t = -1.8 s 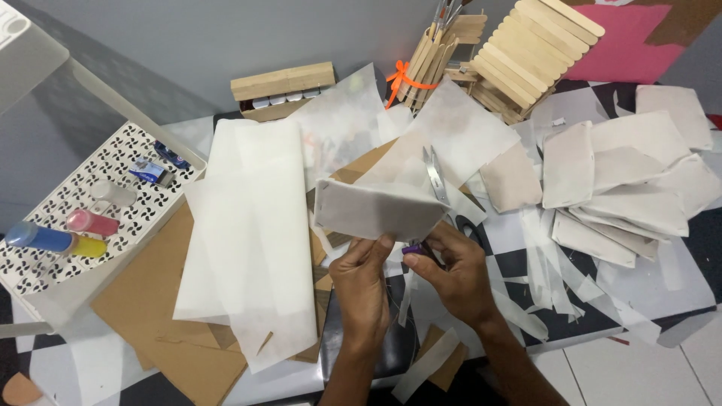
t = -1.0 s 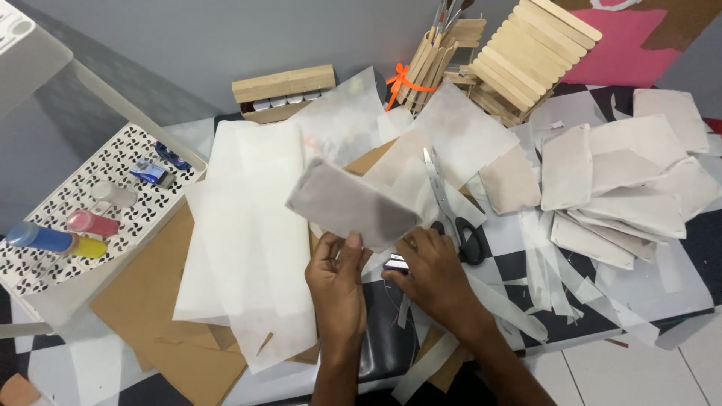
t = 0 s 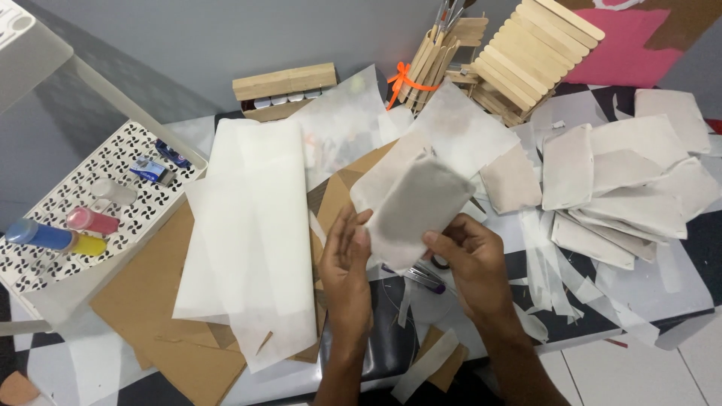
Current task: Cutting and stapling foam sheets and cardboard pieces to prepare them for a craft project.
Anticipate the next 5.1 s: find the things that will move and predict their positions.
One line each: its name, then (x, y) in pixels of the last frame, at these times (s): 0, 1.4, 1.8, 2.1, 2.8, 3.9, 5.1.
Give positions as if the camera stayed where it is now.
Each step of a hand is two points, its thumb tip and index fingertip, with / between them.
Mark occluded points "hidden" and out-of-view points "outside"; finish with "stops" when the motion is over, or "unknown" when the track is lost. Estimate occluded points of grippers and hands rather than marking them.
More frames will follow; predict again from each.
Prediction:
white foam-wrapped rectangular panel: (416, 211) (370, 204) (390, 211) (396, 212) (394, 210) (405, 211) (402, 222)
purple stapler: (420, 276) (399, 261) (413, 263) (416, 262) (420, 263) (456, 254) (426, 269)
left hand: (363, 232)/(350, 206) (365, 241)/(366, 239) (387, 246)/(392, 243) (393, 248)/(401, 246) (384, 247)/(387, 247) (357, 243)/(369, 219) (396, 254)/(394, 248)
right hand: (430, 241)/(429, 229) (387, 273)/(387, 245) (418, 264)/(401, 233) (420, 262)/(403, 235) (429, 253)/(404, 238) (429, 243)/(442, 223) (418, 273)/(414, 241)

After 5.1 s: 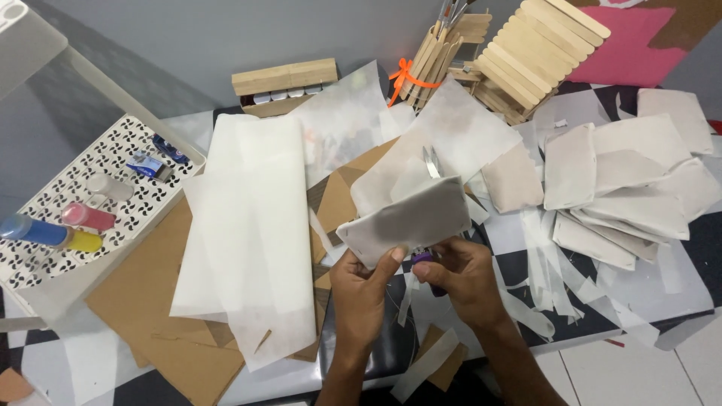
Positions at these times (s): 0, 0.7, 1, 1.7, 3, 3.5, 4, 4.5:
white foam-wrapped rectangular panel: (404, 222) (375, 212) (367, 205) (470, 199) (605, 202) (593, 199) stops
purple stapler: (429, 270) (407, 259) (390, 261) (433, 286) (433, 286) (391, 265) (391, 259) (395, 258)
large cardboard sheet with dark stripes: (341, 192) (341, 192) (341, 192) (341, 192) (341, 192) (338, 190) (340, 192) (305, 161)
left hand: (398, 254)/(395, 248) (362, 240)/(369, 243) (357, 240)/(365, 234) (452, 217)/(427, 195) (435, 176)/(428, 158) (334, 205)/(317, 192) (333, 200)/(304, 182) (240, 174)/(238, 168)
right hand: (420, 273)/(416, 240) (392, 271)/(396, 240) (380, 275)/(389, 236) (524, 220)/(521, 204) (604, 229)/(643, 210) (393, 252)/(399, 232) (389, 261)/(401, 237) (392, 258)/(402, 240)

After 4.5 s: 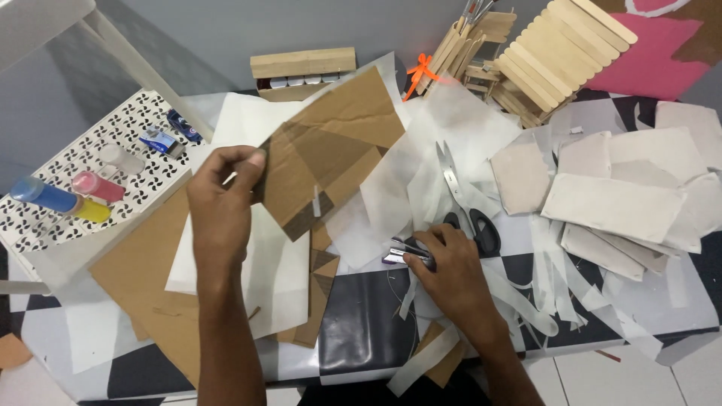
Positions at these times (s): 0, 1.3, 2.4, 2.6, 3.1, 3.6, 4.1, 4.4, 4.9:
purple stapler: (410, 254) (424, 259) stops
black-handled scissors: (463, 205) (462, 211) (444, 273) (437, 267) (438, 263) (435, 256) (431, 249) (433, 243) (438, 228)
large cardboard sheet with dark stripes: (327, 150) (348, 213) (347, 207) (369, 213) (382, 215) (386, 219) (389, 221) (396, 225) (393, 240)
left hand: (261, 158)/(258, 153) (325, 238)/(321, 222) (311, 225)/(310, 213) (339, 225)/(337, 217) (353, 226)/(348, 219) (365, 231)/(354, 227) (364, 233)/(354, 226) (377, 230)/(360, 232) (382, 235)/(368, 236)
right hand: (403, 255)/(413, 238) (476, 244)/(481, 220) (462, 336)/(421, 270) (451, 330)/(413, 259) (433, 311)/(410, 256) (423, 300)/(414, 250) (423, 288)/(415, 247) (412, 276)/(413, 243) (421, 253)/(440, 278)

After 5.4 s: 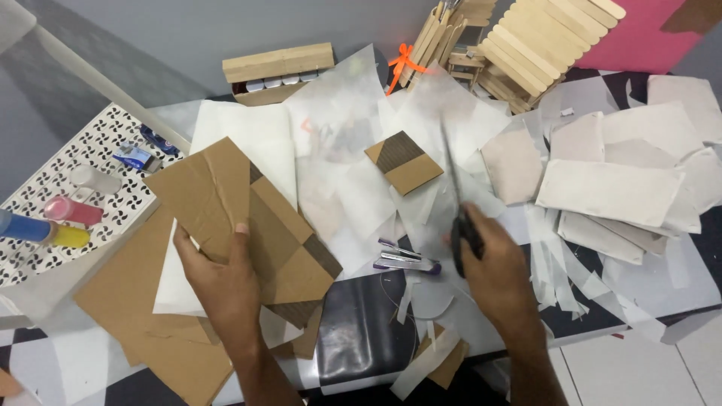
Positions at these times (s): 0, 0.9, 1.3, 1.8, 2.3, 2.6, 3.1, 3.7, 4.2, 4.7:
black-handled scissors: (459, 209) (486, 209) stops
small cardboard rectangle with dark stripe: (404, 162) (399, 162) (389, 160) (377, 161) (376, 132) (437, 103) (444, 126) (463, 123) (473, 188) (449, 202)
thin white foam sheet: (423, 135) (423, 135) (395, 192) (370, 197) (346, 179) (373, 170) (390, 164) (324, 116) (375, 159) (391, 177)
left hand: (242, 231)/(191, 213) (361, 244)/(353, 215) (353, 242)/(354, 212) (320, 235)/(316, 213) (271, 257)/(263, 243) (329, 219)/(300, 197) (356, 167)/(342, 141) (315, 95)/(276, 34) (351, 157)/(314, 116) (324, 178)/(331, 144)
right hand: (458, 246)/(465, 205) (416, 189)/(440, 158) (413, 191)/(424, 161) (391, 206)/(394, 180) (404, 164)/(403, 156) (461, 145)/(466, 135) (469, 163)/(483, 129) (490, 179)/(481, 150) (525, 214)/(510, 178) (495, 198)/(495, 192)

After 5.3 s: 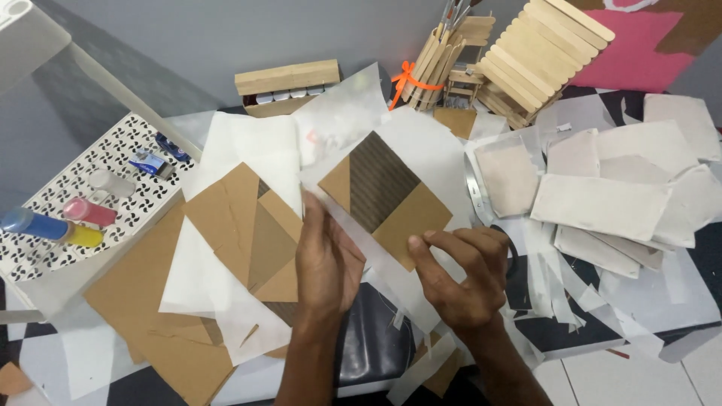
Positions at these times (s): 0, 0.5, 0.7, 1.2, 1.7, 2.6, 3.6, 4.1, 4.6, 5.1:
small cardboard rectangle with dark stripe: (385, 200) (391, 225) (404, 235) (428, 213) (420, 210) (407, 201) (440, 236) (427, 231) (423, 229) (422, 139)
thin white foam sheet: (400, 203) (396, 248) (407, 260) (419, 237) (412, 238) (403, 232) (426, 250) (421, 246) (420, 243) (385, 133)
left hand: (307, 200)/(354, 168) (378, 215)/(385, 212) (395, 227)/(404, 221) (399, 249)/(402, 222) (400, 245)/(395, 230) (387, 241)/(387, 215) (400, 270)/(389, 260) (396, 265)/(397, 236) (390, 259)/(396, 229) (300, 203)/(268, 182)
right hand: (417, 238)/(423, 258) (413, 224)/(415, 174) (434, 223)/(415, 190) (460, 186)/(459, 173) (454, 179)/(448, 169) (469, 191)/(470, 170) (482, 189)/(469, 192) (479, 188)/(470, 191) (475, 193)/(473, 191) (461, 142)/(473, 161)

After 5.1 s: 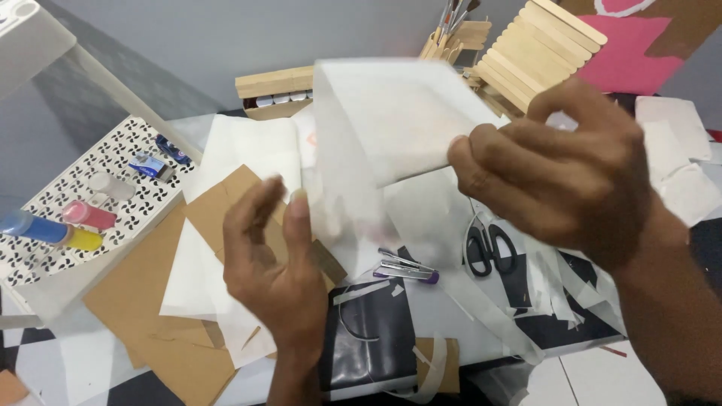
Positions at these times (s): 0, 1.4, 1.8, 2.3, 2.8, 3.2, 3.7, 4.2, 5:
purple stapler: (406, 270) (400, 260) (418, 266) (427, 263) (431, 262) (434, 261) (452, 246) (441, 247) (418, 273)
black-handled scissors: (485, 235) (485, 235) (485, 235) (485, 235) (485, 235) (485, 235) (485, 235) (485, 235) (478, 218)
small cardboard rectangle with dark stripe: (420, 141) (355, 191) (376, 194) (395, 198) (402, 199) (403, 202) (379, 197) (374, 202) (322, 198)
thin white foam sheet: (384, 135) (368, 181) (383, 180) (396, 182) (400, 183) (404, 185) (388, 184) (385, 188) (338, 191)
left hand: (302, 203)/(270, 183) (367, 239)/(378, 249) (384, 245)/(394, 262) (398, 251)/(407, 258) (403, 252)/(411, 262) (403, 255)/(410, 253) (391, 252)/(399, 254) (405, 248)/(416, 253) (355, 239)/(370, 227)
right hand: (457, 143)/(469, 162) (393, 274)/(392, 246) (418, 268)/(402, 244) (428, 253)/(411, 247) (431, 253)/(419, 253) (429, 252)/(425, 257) (429, 243)/(424, 228) (408, 239)/(414, 239) (490, 256)/(504, 236)

